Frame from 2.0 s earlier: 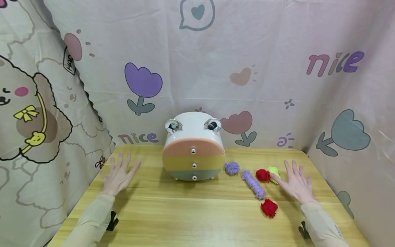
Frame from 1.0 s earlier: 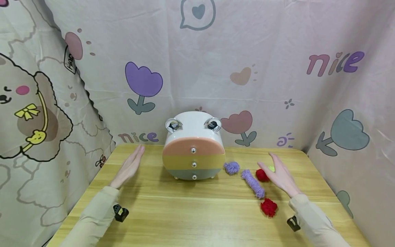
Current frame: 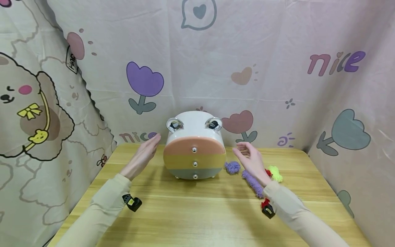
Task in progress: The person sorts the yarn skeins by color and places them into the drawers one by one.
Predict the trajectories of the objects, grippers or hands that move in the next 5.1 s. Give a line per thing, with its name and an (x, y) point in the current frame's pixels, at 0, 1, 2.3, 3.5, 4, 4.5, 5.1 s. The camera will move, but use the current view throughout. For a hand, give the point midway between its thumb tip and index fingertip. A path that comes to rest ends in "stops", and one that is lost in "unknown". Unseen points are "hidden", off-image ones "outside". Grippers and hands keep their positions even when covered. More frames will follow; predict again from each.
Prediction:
peach-pink drawer: (194, 147) (194, 147) (194, 147) (193, 150) (193, 156) (194, 160) (194, 162)
left hand: (154, 136) (163, 136) stops
right hand: (231, 148) (198, 151) (189, 152) (189, 157) (189, 162) (189, 167) (189, 170)

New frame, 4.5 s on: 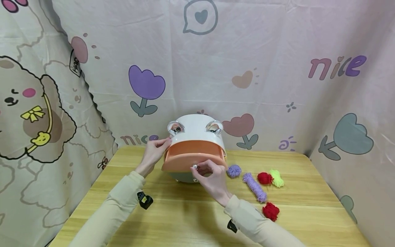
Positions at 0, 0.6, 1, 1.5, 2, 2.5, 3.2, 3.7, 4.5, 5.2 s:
right hand: (190, 170) (190, 172) (189, 174) (195, 175) (220, 177) (246, 180) (272, 192) (274, 204) unknown

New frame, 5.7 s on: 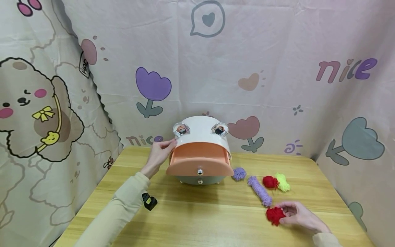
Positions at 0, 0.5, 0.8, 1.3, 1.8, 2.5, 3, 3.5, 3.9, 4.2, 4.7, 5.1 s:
red yarn skein: (276, 215) (277, 214) (277, 207) (270, 189) (256, 169) (229, 149) (211, 145) (199, 146) (183, 158) stops
right hand: (276, 218) (277, 214) (277, 207) (271, 190) (255, 170) (228, 150) (212, 146) (199, 147) (198, 144) (202, 144) (214, 144) (231, 148)

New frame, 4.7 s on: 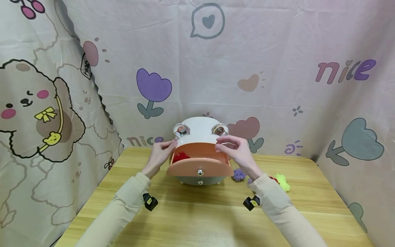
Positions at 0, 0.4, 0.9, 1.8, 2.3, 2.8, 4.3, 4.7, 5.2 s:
right hand: (214, 144) (231, 149) (252, 160) (272, 176) (270, 180) (266, 184) (266, 184) (267, 182) (264, 175)

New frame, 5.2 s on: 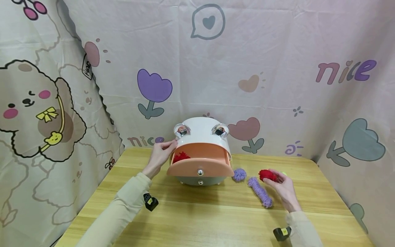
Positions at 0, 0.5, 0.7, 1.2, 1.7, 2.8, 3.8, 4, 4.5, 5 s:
red yarn skein: (268, 176) (263, 170) (260, 166) (250, 159) (236, 151) (205, 157) stops
right hand: (265, 176) (259, 169) (256, 165) (245, 158) (230, 151) (215, 147) (220, 148) (222, 150) (221, 155) (210, 170)

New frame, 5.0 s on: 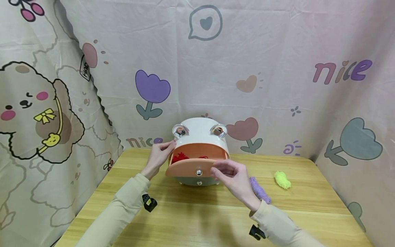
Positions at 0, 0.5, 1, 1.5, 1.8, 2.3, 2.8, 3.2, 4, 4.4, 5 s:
peach-pink drawer: (199, 168) (199, 168) (198, 167) (198, 167) (198, 166) (199, 163) (199, 159) (199, 155) stops
right hand: (209, 170) (197, 175) (194, 176) (193, 175) (193, 174) (194, 170) (195, 166) (195, 162) (195, 158) stops

